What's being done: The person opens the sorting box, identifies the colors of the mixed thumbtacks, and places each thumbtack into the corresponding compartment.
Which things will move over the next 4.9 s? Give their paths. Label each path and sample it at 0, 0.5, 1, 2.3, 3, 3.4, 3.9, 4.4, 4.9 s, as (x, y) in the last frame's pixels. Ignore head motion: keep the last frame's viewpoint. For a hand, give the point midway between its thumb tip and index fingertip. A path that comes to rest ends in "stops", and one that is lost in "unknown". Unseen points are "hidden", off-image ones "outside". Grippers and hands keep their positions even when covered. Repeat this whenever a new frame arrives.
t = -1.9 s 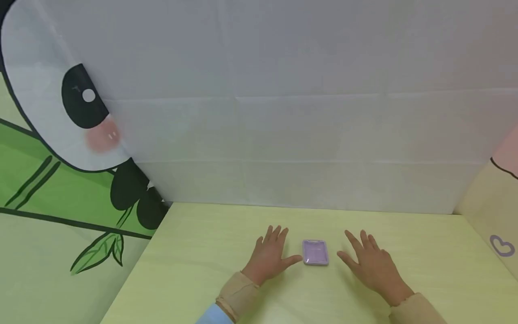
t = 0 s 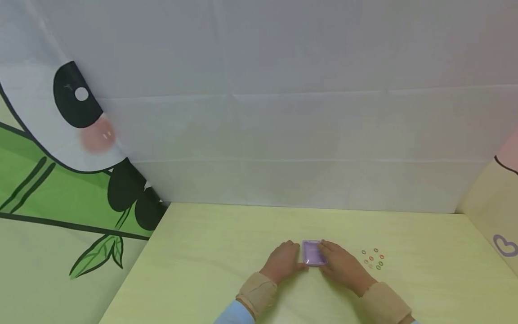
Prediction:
right hand: (311, 253) (312, 254) (311, 249) (313, 235) (311, 226) (311, 224) (315, 223) (341, 230) (370, 245)

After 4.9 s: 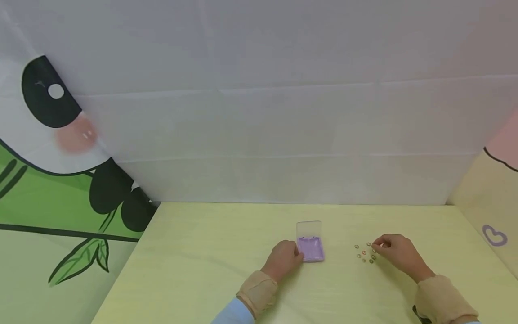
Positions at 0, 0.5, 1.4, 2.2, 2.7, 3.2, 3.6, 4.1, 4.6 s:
purple sorting box with clear lid: (310, 245) (311, 245) (312, 244) (312, 244) (311, 245) (309, 249) (309, 255) stops
green thumbtack: (374, 257) (374, 257) (375, 256) (378, 250) (379, 245) (380, 247) (380, 254) (382, 259) (386, 259)
left hand: (292, 256) (292, 256) (293, 255) (293, 255) (292, 256) (290, 260) (288, 266) stops
right hand: (363, 246) (368, 254) (369, 252) (372, 245) (374, 242) (374, 246) (373, 253) (376, 259) (380, 259)

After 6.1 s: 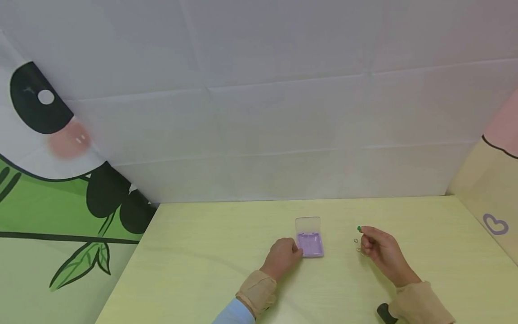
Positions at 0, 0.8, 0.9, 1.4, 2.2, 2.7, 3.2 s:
green thumbtack: (359, 229) (347, 235) (345, 235) (335, 236) (325, 225) (320, 225) (310, 225)
right hand: (355, 231) (341, 237) (340, 237) (330, 236) (318, 226) (312, 225) (304, 225)

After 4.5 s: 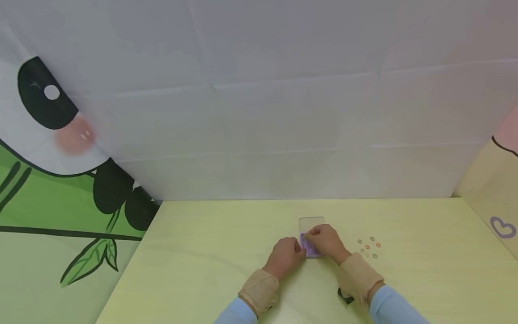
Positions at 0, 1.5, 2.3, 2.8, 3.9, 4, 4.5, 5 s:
purple sorting box with clear lid: (312, 240) (313, 231) (313, 231) (313, 231) (314, 227) stops
left hand: (292, 253) (294, 245) (295, 244) (295, 245) (297, 240) stops
right hand: (299, 236) (301, 232) (302, 231) (313, 229) (350, 228) (353, 228) (364, 231) (367, 236)

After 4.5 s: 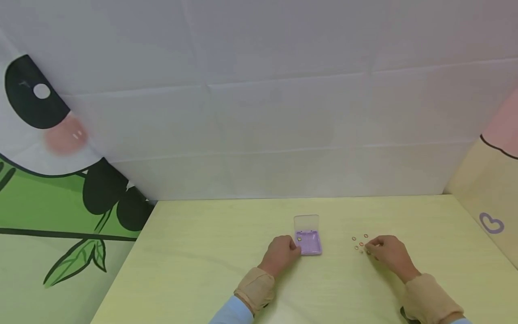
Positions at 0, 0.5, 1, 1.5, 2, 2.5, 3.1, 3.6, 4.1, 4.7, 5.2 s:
green thumbtack: (368, 253) (368, 253) (369, 253) (369, 252) (369, 258) (366, 252) (365, 239) (367, 235) (361, 235) (351, 234) (345, 235)
right hand: (360, 246) (363, 251) (363, 252) (364, 253) (366, 258) (359, 251) (356, 240) (362, 238) (357, 239) (347, 236) (337, 236)

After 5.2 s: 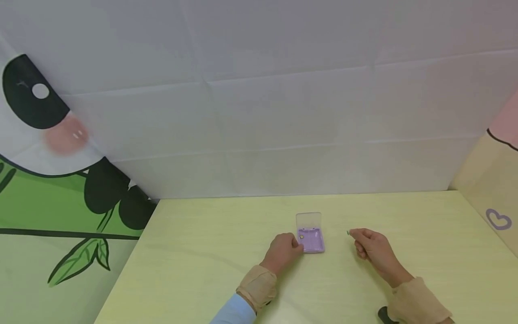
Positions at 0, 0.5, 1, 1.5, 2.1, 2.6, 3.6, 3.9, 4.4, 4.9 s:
green thumbtack: (348, 232) (339, 233) (328, 234) (323, 233) (316, 232) (312, 232) (304, 238) stops
right hand: (340, 233) (331, 233) (322, 233) (316, 230) (309, 232) (306, 231) (299, 234) stops

